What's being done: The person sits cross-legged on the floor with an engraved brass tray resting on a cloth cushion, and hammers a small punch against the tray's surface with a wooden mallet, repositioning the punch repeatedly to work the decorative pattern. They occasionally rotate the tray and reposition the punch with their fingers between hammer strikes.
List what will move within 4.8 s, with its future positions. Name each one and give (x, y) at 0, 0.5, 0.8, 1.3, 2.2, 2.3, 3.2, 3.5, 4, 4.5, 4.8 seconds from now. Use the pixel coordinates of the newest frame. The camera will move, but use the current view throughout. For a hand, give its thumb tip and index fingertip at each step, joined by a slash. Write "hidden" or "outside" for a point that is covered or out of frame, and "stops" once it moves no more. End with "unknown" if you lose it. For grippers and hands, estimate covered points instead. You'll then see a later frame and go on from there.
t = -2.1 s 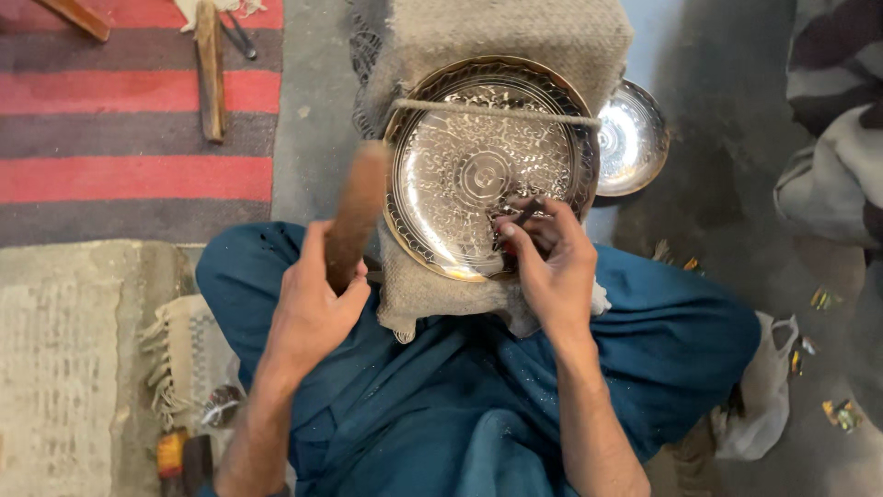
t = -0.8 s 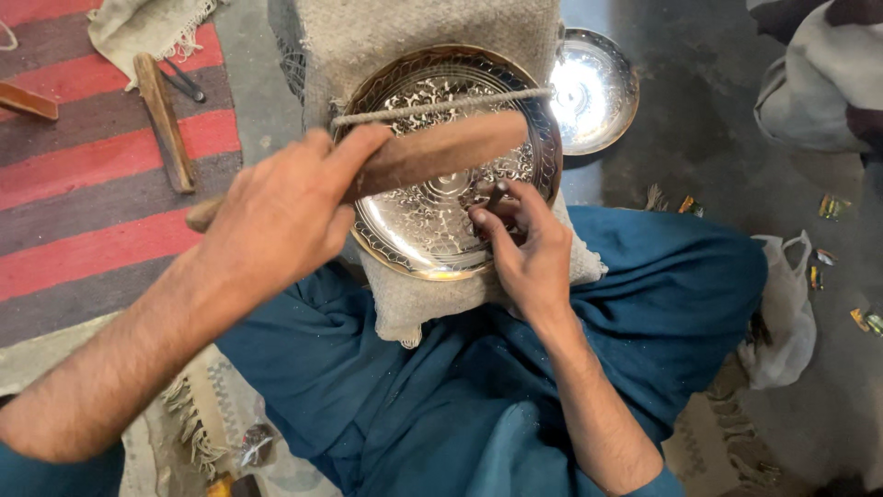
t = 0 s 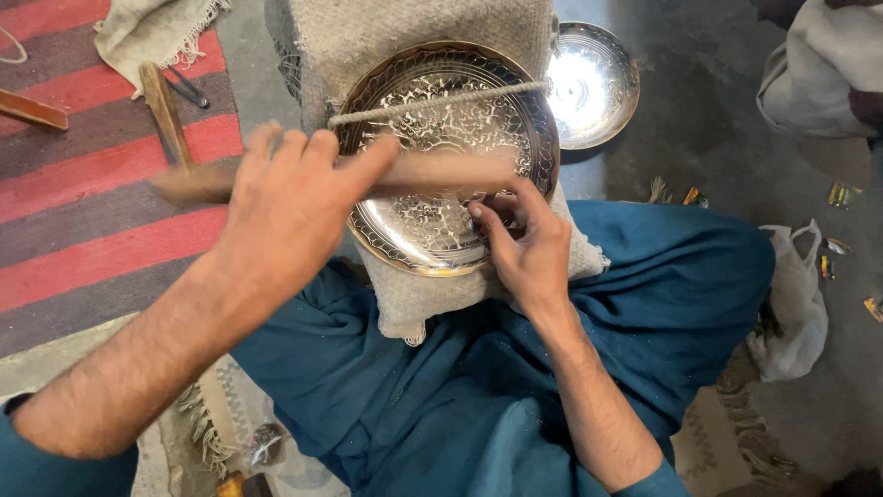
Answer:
wooden mallet stick: (338, 178) (370, 166) (344, 184) (331, 170) (304, 329) (306, 331) (365, 312) (384, 316) (367, 321) (373, 323) (355, 324)
small metal punch: (486, 204) (489, 199) (488, 206) (485, 207) (440, 215) (430, 223) (444, 224) (447, 226) (446, 227) (449, 226) (445, 232)
left hand: (343, 186)/(388, 125) (347, 197)/(383, 124) (344, 189)/(389, 128) (336, 180)/(388, 120) (346, 358)/(325, 324) (351, 364)/(330, 335) (398, 336)/(349, 285) (383, 332)/(357, 272) (376, 331)/(346, 279) (373, 328)/(342, 276) (361, 327)/(333, 276)
right hand: (478, 207)/(490, 181) (478, 208)/(493, 180) (479, 211)/(491, 189) (478, 213)/(491, 185) (455, 230)/(430, 207) (450, 239)/(424, 215) (465, 239)/(435, 214) (465, 241)/(445, 219) (467, 238)/(438, 214) (467, 239)/(446, 223) (464, 241)/(436, 222)

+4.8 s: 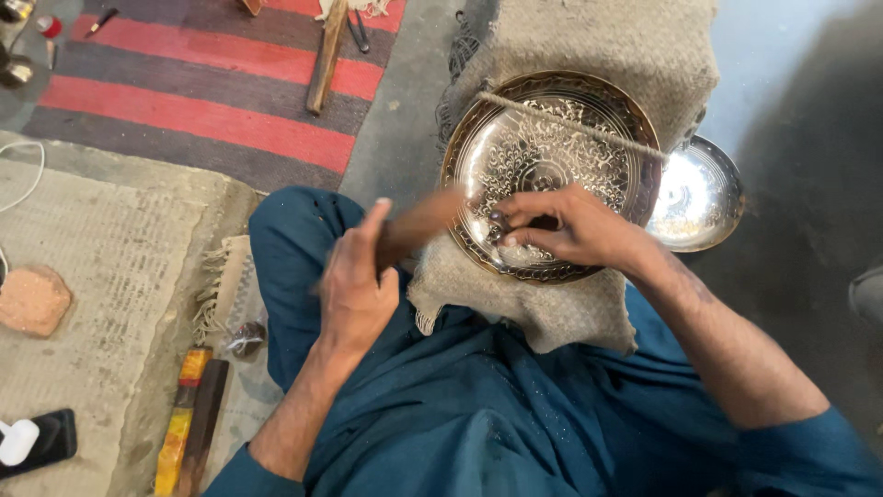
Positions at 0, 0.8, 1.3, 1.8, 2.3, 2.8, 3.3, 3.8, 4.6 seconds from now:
wooden mallet stick: (390, 242) (399, 248) (389, 240) (377, 243) (321, 364) (363, 363) stops
small metal punch: (498, 225) (503, 218) (498, 224) (528, 208) (541, 227) hidden hidden hidden (661, 245)
large engraved brass tray: (549, 177) (549, 177) (549, 177) (549, 177) (549, 177) (536, 160) (526, 160) (523, 160) (531, 177)
left hand: (383, 265)/(391, 202) (389, 275)/(398, 207) (386, 269)/(391, 203) (370, 274)/(369, 216) (325, 383)/(336, 332) (367, 256)/(380, 223) (406, 197)/(410, 175) (438, 224)/(426, 186) (438, 209)/(433, 185)
right hand: (510, 241)/(495, 213) (514, 238)/(498, 204) (510, 243)/(495, 214) (534, 211)/(528, 198) (544, 235)/(550, 219) (550, 294)/(549, 242) (478, 315)/(470, 254) (485, 295)/(481, 230) (638, 225)/(662, 200)

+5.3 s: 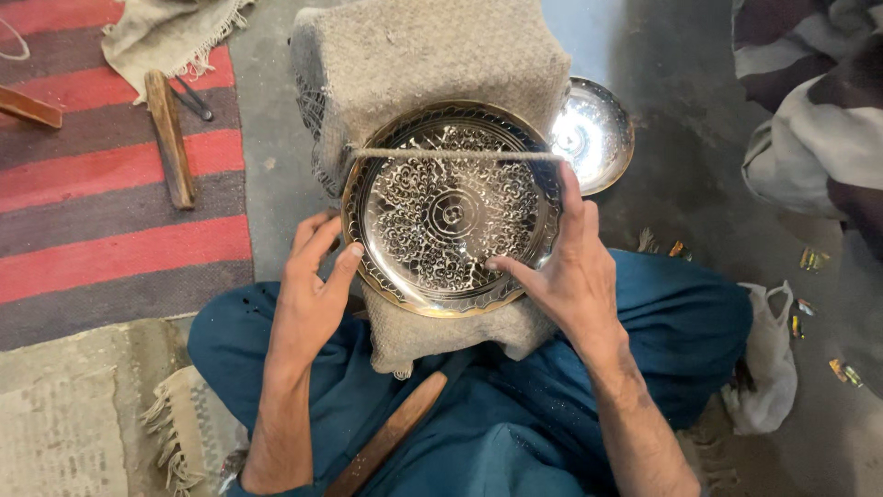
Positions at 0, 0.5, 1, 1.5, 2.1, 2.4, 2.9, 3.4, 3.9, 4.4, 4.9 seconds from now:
wooden mallet stick: (382, 442) (382, 442) (382, 442) (378, 457) (310, 388) (319, 311) (342, 262) (369, 223) (351, 212) (378, 225) (363, 213)
small metal punch: (580, 235) (566, 235) (622, 241) (621, 262) (489, 267) stops
left hand: (356, 248)/(350, 214) (353, 254)/(349, 221) (353, 264)/(346, 231) (366, 496)/(365, 446) (328, 427)/(323, 378) (321, 361)/(325, 307) (328, 288)/(357, 233) (372, 237)/(437, 188) (355, 222)/(418, 178) (365, 240)/(429, 190) (372, 234)/(426, 181)
right hand: (501, 266)/(573, 174) (528, 228)/(555, 193) (596, 227)/(629, 196) (616, 282)/(615, 264) (482, 271)/(492, 252) (475, 278)/(486, 248) (476, 274)/(493, 253) (479, 275)/(492, 260) (482, 272)/(494, 257) (477, 274)/(495, 255) (481, 274)/(501, 251)

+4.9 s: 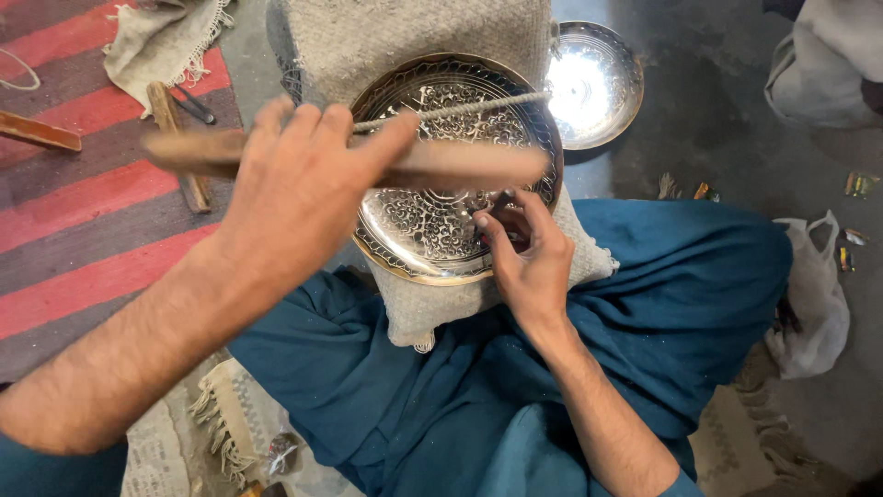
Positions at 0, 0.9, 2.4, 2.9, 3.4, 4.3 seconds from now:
wooden mallet stick: (345, 159) (388, 149) (360, 179) (381, 163) (292, 171) (374, 172)
left hand: (360, 182)/(405, 117) (362, 180)/(402, 107) (345, 224)/(362, 154) (361, 210)/(393, 111) (327, 175)/(372, 130) (354, 192)/(398, 121)

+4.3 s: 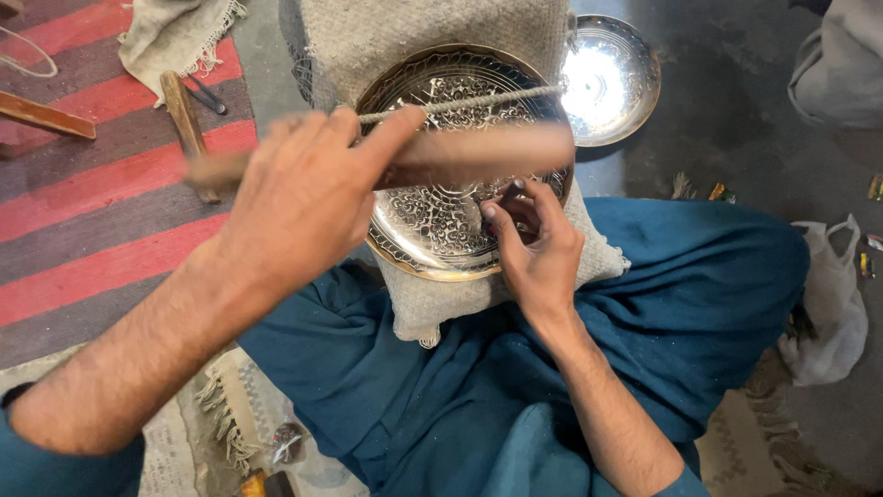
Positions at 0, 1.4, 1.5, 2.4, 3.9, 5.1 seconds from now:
wooden mallet stick: (379, 157) (326, 154) (346, 149) (385, 157) (334, 164) (396, 116)
small metal punch: (504, 200) (507, 202) (529, 197) (499, 195) stops
left hand: (361, 181)/(407, 109) (344, 155)/(392, 104) (341, 173)/(382, 102) (355, 196)/(390, 105) (346, 172)/(398, 114) (352, 171)/(397, 104)
right hand: (490, 209)/(507, 186) (496, 208)/(509, 190) (517, 201)/(525, 185) (490, 205)/(505, 180) stops

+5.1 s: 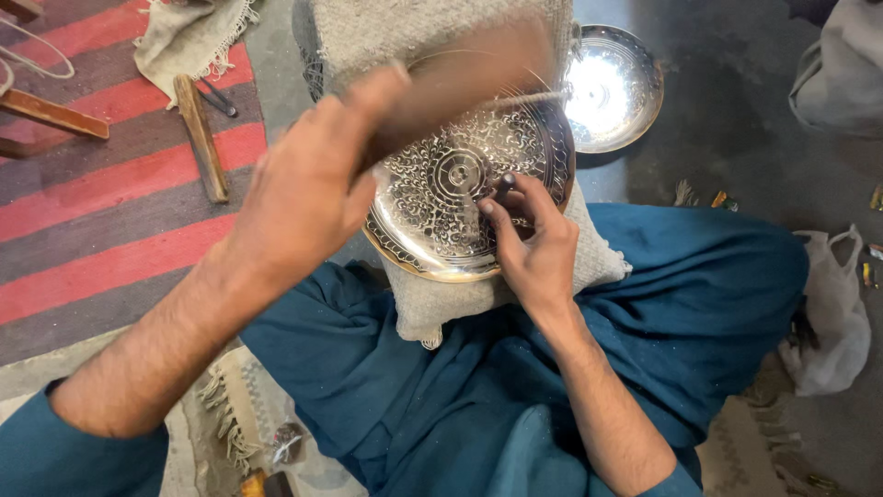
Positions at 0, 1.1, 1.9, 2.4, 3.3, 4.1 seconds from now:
wooden mallet stick: (403, 113) (355, 204) (318, 187) (377, 156) (382, 157) (355, 156)
left hand: (359, 167)/(404, 102) (343, 242)/(353, 166) (319, 187)/(363, 132) (351, 204)/(368, 111) (343, 190)/(383, 127) (340, 181)/(367, 107)
right hand: (489, 204)/(504, 177) (481, 201)/(485, 172) (484, 201)/(488, 171) stops

